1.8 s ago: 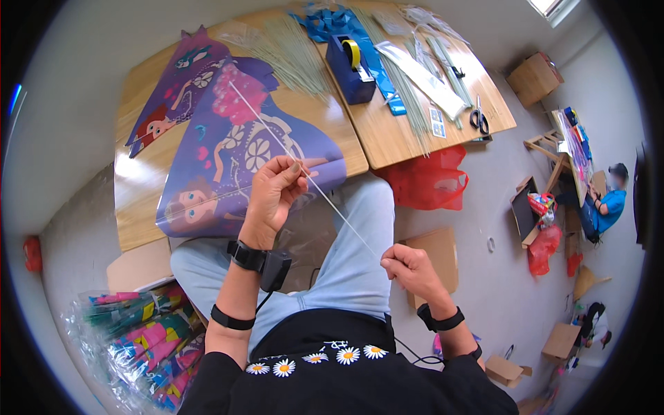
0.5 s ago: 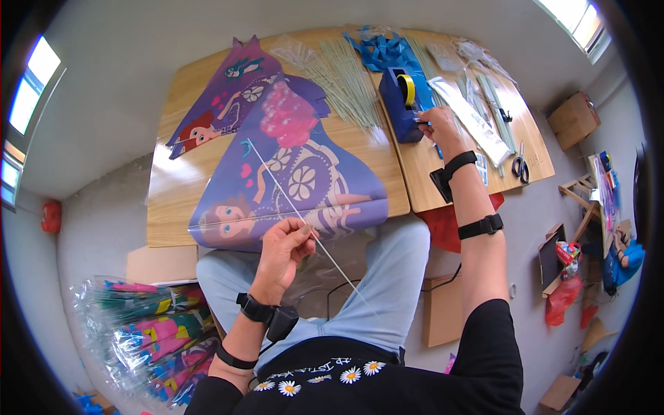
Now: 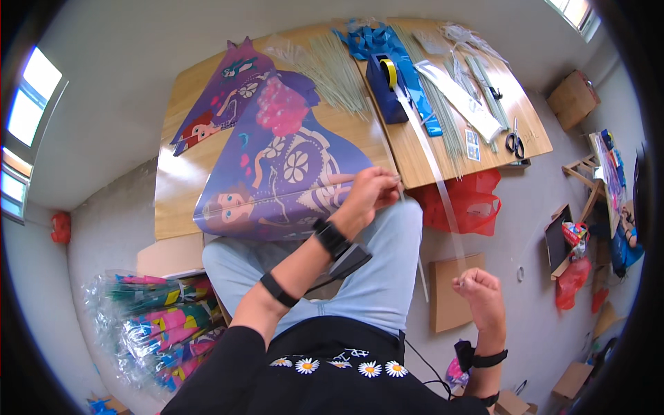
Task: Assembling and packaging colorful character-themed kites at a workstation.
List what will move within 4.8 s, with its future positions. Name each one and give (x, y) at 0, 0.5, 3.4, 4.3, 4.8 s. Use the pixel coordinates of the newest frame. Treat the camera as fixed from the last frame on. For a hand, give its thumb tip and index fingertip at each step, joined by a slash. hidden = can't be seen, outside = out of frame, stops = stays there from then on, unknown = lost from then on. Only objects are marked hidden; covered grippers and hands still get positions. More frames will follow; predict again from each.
thin white kite rod: (406, 207) (418, 199) (398, 160) (419, 188) (420, 197)
strip of clear tape: (438, 178) (438, 209) (431, 199) (422, 193) (422, 199)
left hand: (393, 179)/(392, 177) (411, 169)/(409, 167) (393, 140)/(391, 138) (399, 114)/(397, 116) (401, 115)/(398, 117)
right hand: (463, 276)/(462, 277) (456, 284)/(455, 288) (453, 296)/(455, 289) (448, 292)/(448, 288) (445, 293)/(446, 290)

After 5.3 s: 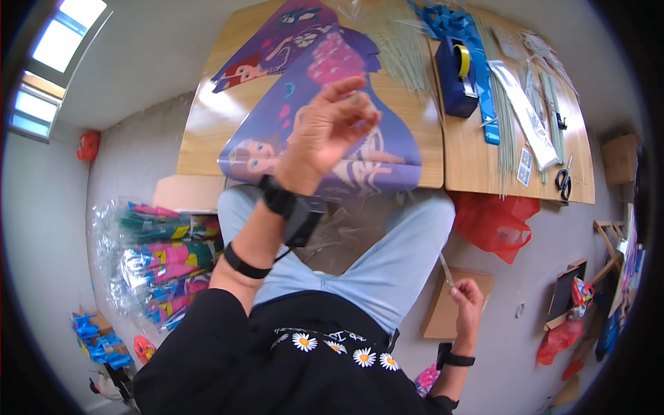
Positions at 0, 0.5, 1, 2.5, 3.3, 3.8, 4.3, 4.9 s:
thin white kite rod: (410, 194) (286, 211) (269, 192) (285, 159) (285, 159) (283, 158) (297, 159) (298, 158)
strip of clear tape: (410, 194) (284, 210) (264, 191) (280, 159) (280, 159) (279, 159) (295, 160) (297, 158)
left hand: (355, 97)/(355, 91) (163, 186)/(163, 180) (162, 193)/(161, 190) (192, 157)/(191, 154) (194, 159)/(192, 156) (194, 161)/(192, 157) (217, 156)/(216, 155) (222, 158)/(220, 156)
right hand: (454, 291)/(456, 290) (431, 231)/(431, 225) (419, 185)/(417, 181) (393, 149)/(391, 149) (392, 150)/(390, 150) (392, 150)/(390, 149) (402, 159)/(401, 159) (404, 159)/(402, 159)

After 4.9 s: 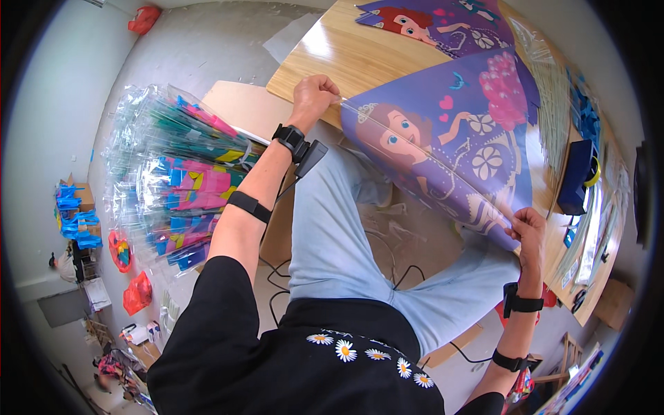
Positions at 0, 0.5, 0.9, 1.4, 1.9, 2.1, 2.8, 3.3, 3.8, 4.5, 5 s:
right hand: (514, 219)/(513, 219) (513, 219)/(512, 220) (513, 219)/(512, 220) (511, 219)/(510, 219) (510, 219)/(508, 219) (508, 219)/(507, 218) (503, 217)/(502, 219) (505, 215)/(503, 216) (503, 208)/(507, 213) stops

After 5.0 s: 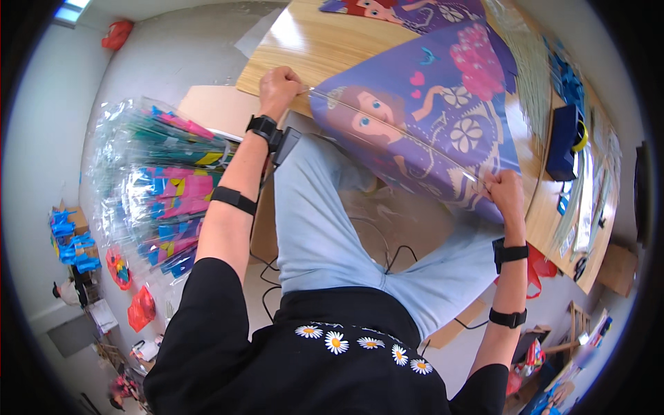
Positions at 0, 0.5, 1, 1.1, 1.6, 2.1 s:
left hand: (303, 88)/(296, 86) (331, 128)/(319, 94) unknown
right hand: (488, 176)/(495, 186) (491, 178)/(496, 184) (488, 178)/(494, 186) (491, 187)/(495, 192) (477, 174)/(480, 169) (340, 133)/(339, 92)

